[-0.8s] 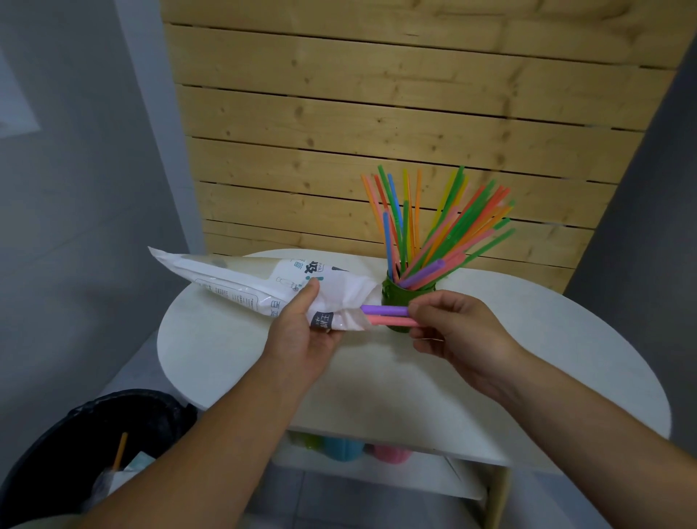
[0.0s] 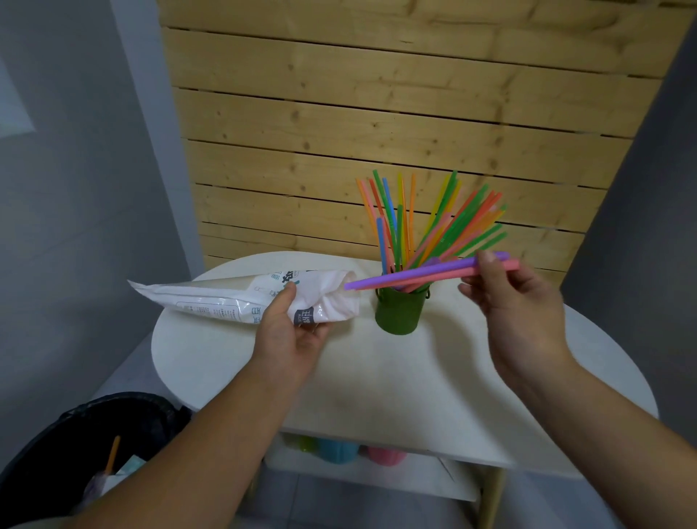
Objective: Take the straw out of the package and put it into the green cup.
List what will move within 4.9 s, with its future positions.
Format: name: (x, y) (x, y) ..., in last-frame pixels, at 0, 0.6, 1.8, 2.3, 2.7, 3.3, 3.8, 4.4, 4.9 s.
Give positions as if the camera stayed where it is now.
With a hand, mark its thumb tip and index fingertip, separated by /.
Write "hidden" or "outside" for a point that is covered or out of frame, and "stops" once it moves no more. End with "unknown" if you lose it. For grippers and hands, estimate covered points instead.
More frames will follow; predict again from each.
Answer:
white plastic straw package: (253, 298) (264, 297) (296, 283) (283, 278) (310, 255) (269, 284) (277, 288) (241, 294) (257, 293)
purple and pink straw bunch: (430, 274) (459, 273) (416, 282) (415, 281) (415, 281) (415, 281) (415, 281) hidden hidden
green and yellow straw bunch: hidden hidden (282, 275) (274, 271) (315, 259) (365, 309) (368, 304) (490, 255) (462, 265)
left hand: (304, 281)/(306, 278) (315, 282)/(314, 274) (347, 298)/(347, 274) (343, 294)/(340, 271) (366, 308)/(364, 279) (324, 287)/(324, 273) (328, 289)/(327, 273) (306, 288)/(301, 278) (317, 292)/(316, 281)
right hand: (486, 254)/(472, 260) (490, 258)/(488, 257) (432, 262)/(436, 268) (427, 293)/(425, 324) (404, 305)/(359, 311) (397, 313)/(397, 310) (406, 293)/(401, 295) (540, 231)/(530, 236) (478, 247)/(477, 254)

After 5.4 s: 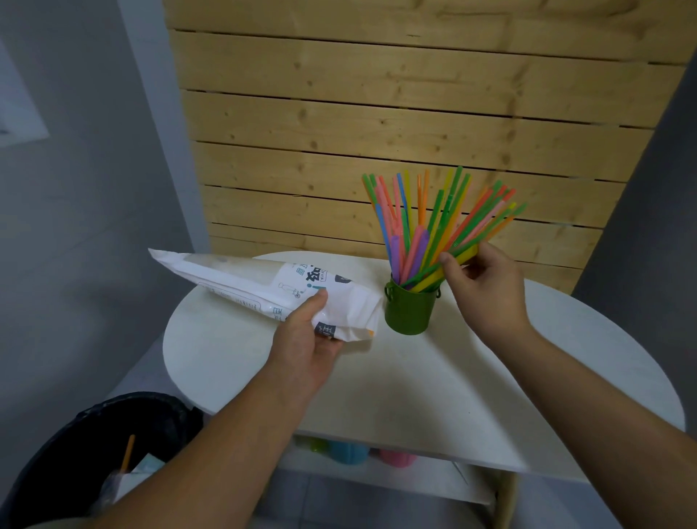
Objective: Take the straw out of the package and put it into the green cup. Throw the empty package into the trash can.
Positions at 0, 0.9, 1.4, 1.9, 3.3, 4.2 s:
white plastic straw package: (272, 291) (293, 255) (280, 260) (254, 288) (270, 291) (233, 295)
thin orange straw: hidden (301, 253) (330, 300) (429, 285) (464, 253) hidden
left hand: (332, 292)/(328, 276) (362, 303)/(358, 272) (338, 272)/(340, 260) (310, 273)/(313, 269) (324, 281)/(320, 275) (278, 287)/(293, 286)
right hand: (443, 255)/(447, 265) (420, 308)/(375, 330) (413, 300)/(385, 329) (456, 272)/(452, 276) (446, 255)/(472, 239) (350, 312)/(340, 349)

